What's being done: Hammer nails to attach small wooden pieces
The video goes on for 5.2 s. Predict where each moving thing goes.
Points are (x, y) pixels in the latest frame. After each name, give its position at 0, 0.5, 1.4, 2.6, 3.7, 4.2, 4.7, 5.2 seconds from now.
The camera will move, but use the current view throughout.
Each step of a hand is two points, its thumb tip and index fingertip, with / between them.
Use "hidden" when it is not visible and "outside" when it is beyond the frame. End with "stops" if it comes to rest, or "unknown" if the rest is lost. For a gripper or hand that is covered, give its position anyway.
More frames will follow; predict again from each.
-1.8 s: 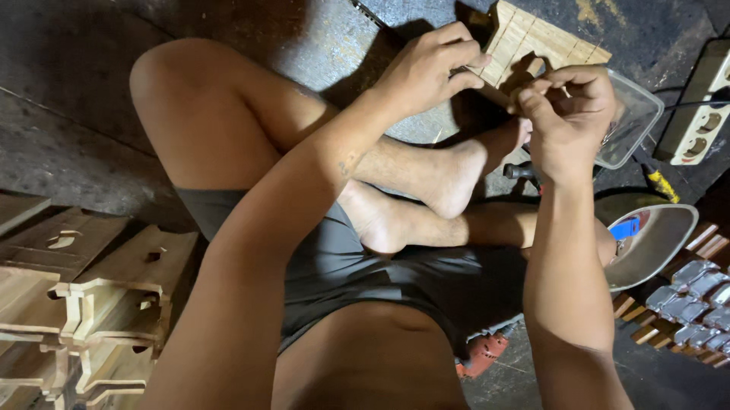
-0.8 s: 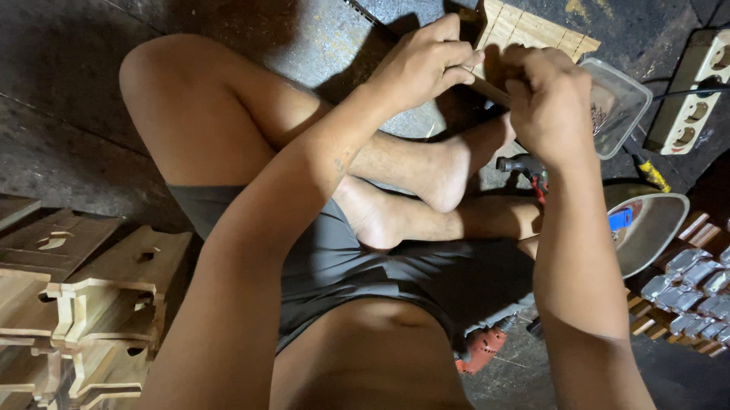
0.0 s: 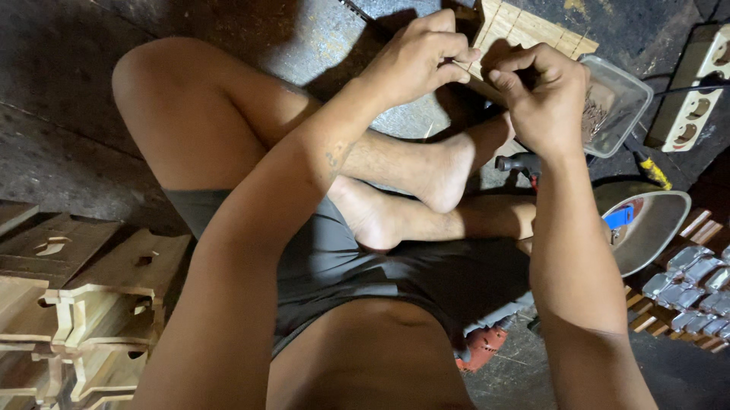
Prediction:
light wooden box with cut-out hole: (525, 34) (526, 32) (532, 60) (519, 66) (537, 51) (526, 54) (543, 46) (546, 67)
claw hammer with red and black handle: (524, 166) (524, 166) (539, 170) (540, 118) (531, 94) (528, 100) (536, 125) (528, 180)
left hand: (471, 73)/(458, 63) (472, 74)/(461, 63) (473, 76)/(458, 65) (454, 63)/(454, 61) (467, 70)/(458, 62) (451, 61)/(456, 56) (467, 73)/(462, 60) (526, 116)/(589, 28)
right hand: (495, 69)/(504, 73) (493, 69)/(499, 73) (534, 201)/(548, 186) (511, 157)/(540, 119) (515, 155)/(529, 119) (518, 157)/(534, 122) (511, 177)/(532, 145) (532, 197)/(525, 189)

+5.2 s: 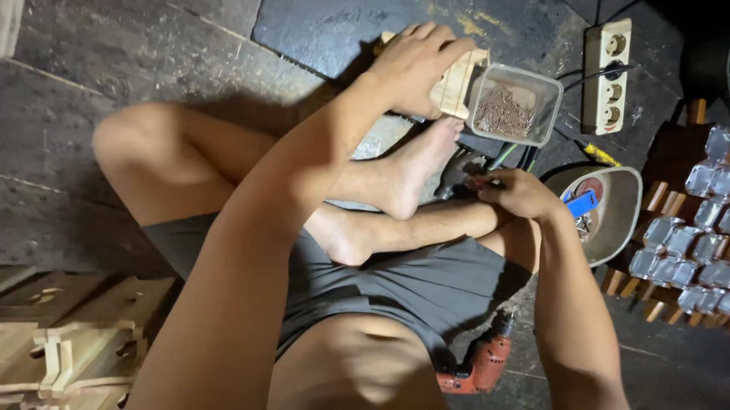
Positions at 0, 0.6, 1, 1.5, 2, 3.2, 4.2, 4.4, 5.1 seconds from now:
claw hammer with red and black handle: (470, 178) (467, 176) (467, 176) (467, 176) (467, 176) (467, 176) (467, 176) (467, 176) (536, 145)
small metal nail: hidden hidden hidden hidden (465, 128) hidden hidden hidden (451, 118)
left hand: (447, 122)/(472, 45) (431, 123)/(450, 65) (437, 126)/(447, 65) (438, 126)/(448, 66) (438, 128)/(446, 68) (438, 131)/(446, 65) (431, 124)/(449, 64) (437, 131)/(451, 64) (433, 125)/(452, 60)
right hand: (480, 193)/(475, 188) (475, 125)/(489, 91) (499, 114)/(498, 116) (472, 114)/(479, 115) (477, 136)/(485, 118) (460, 123)/(477, 101) (445, 121)/(462, 107) (462, 169)/(498, 151) (501, 183)/(547, 151)

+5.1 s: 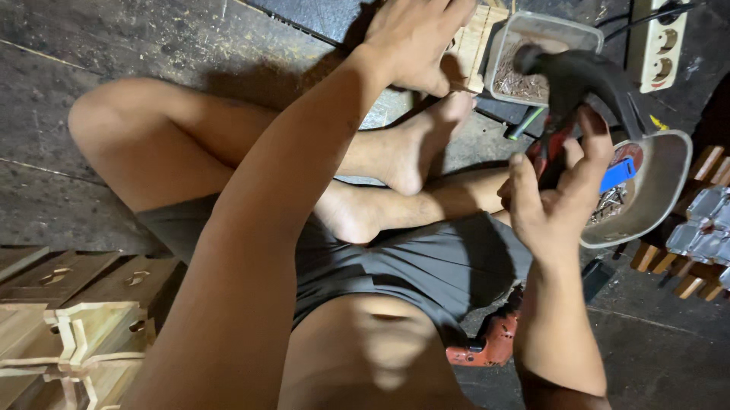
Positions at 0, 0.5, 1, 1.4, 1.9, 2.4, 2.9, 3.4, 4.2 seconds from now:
light wooden box with cut-out hole: (470, 46) (473, 34) (463, 40) (472, 29) (470, 30) (459, 51) (454, 48) (473, 111) (473, 42)
claw hammer with red and black handle: (566, 108) (499, 94) (547, 115) (489, 95) (489, 96) (487, 118) (491, 144) (521, 143) (440, 173)
left hand: (445, 87)/(469, 6) (444, 84)/outside (456, 84)/(463, 7) (447, 77)/(463, 12) (443, 76)/(463, 15) (449, 87)/(467, 12) (428, 88)/outside (451, 162)/(484, 110) (418, 88)/outside
right hand: (520, 154)/(579, 115) (486, 151)/(505, 102) (491, 157)/(517, 112) (481, 157)/(497, 108) (484, 160)/(498, 112) (483, 158)/(501, 117) (501, 170)/(504, 152) (512, 154)/(526, 120) (479, 66)/(513, 9)

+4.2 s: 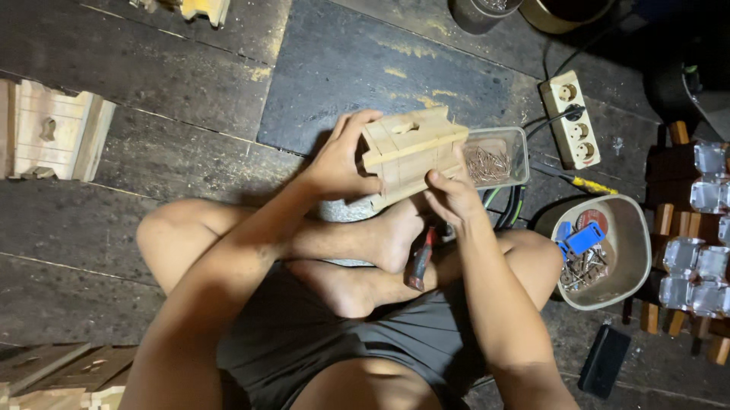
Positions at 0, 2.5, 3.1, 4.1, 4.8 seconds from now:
light wooden box with cut-out hole: (413, 154) (382, 170) (381, 165) (400, 163) (387, 156)
claw hammer with red and black handle: (424, 251) (424, 251) (424, 251) (463, 227) (437, 180)
left hand: (379, 187)/(376, 113) (376, 183)/(369, 173) (376, 181)/(371, 166) (374, 178)/(359, 167) (373, 176)/(359, 155)
right hand: (421, 168)/(438, 130) (388, 168)/(395, 174) (384, 163)/(388, 168) (460, 231)/(468, 209) (416, 204)/(434, 176)

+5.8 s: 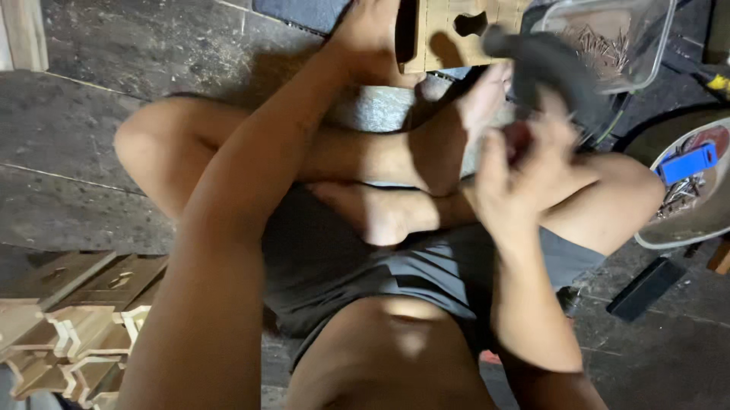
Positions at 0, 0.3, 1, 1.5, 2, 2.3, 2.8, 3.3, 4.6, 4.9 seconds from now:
light wooden box with cut-out hole: (459, 27) (463, 16) (468, 3) (468, 3) (462, 13) (461, 13) (467, 6) outside stops
claw hammer with red and black handle: (536, 91) (586, 75) (509, 51) (490, 41) (521, 62) (486, 54) (502, 59) (480, 55) (525, 144) (521, 156)
left hand: (421, 70)/(413, 20) (413, 54)/outside (413, 50)/(407, 19) (421, 47)/outside (413, 58)/(407, 30) (413, 50)/(403, 24) (424, 56)/outside (421, 47)/outside (422, 56)/outside (431, 45)/outside
right hand: (490, 121)/(525, 78) (513, 129)/(610, 72) (475, 109)/(524, 59) (468, 113)/(497, 80) (470, 121)/(519, 80) (473, 114)/(522, 68) (476, 118)/(522, 74) (468, 120)/(506, 74) (509, 161)/(528, 128) (503, 168)/(513, 154)

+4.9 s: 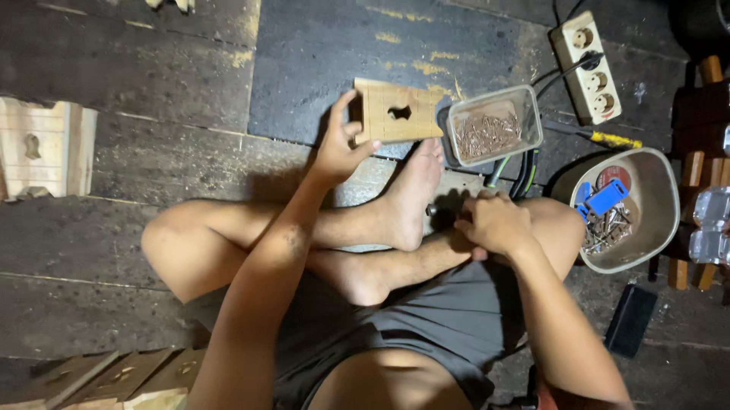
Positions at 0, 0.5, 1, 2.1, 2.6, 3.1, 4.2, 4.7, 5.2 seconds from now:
claw hammer with red and black handle: (456, 207) (458, 207) (458, 207) (458, 207) (468, 200) (475, 177) (500, 143) (509, 142) (441, 149)
left hand: (377, 143)/(352, 94) (391, 114)/(384, 98) (405, 118)/(390, 101) (406, 115)/(392, 96) (399, 122)/(370, 102) (405, 137)/(402, 138) (391, 147)/(396, 84) stops
right hand: (455, 224)/(463, 213) (469, 135)/(471, 128) (417, 129)/(417, 129) (413, 147)/(434, 123) (474, 213)/(483, 208) (463, 206)/(487, 166) (474, 179)/(507, 139) (470, 173)/(503, 153) (442, 178)/(449, 148)

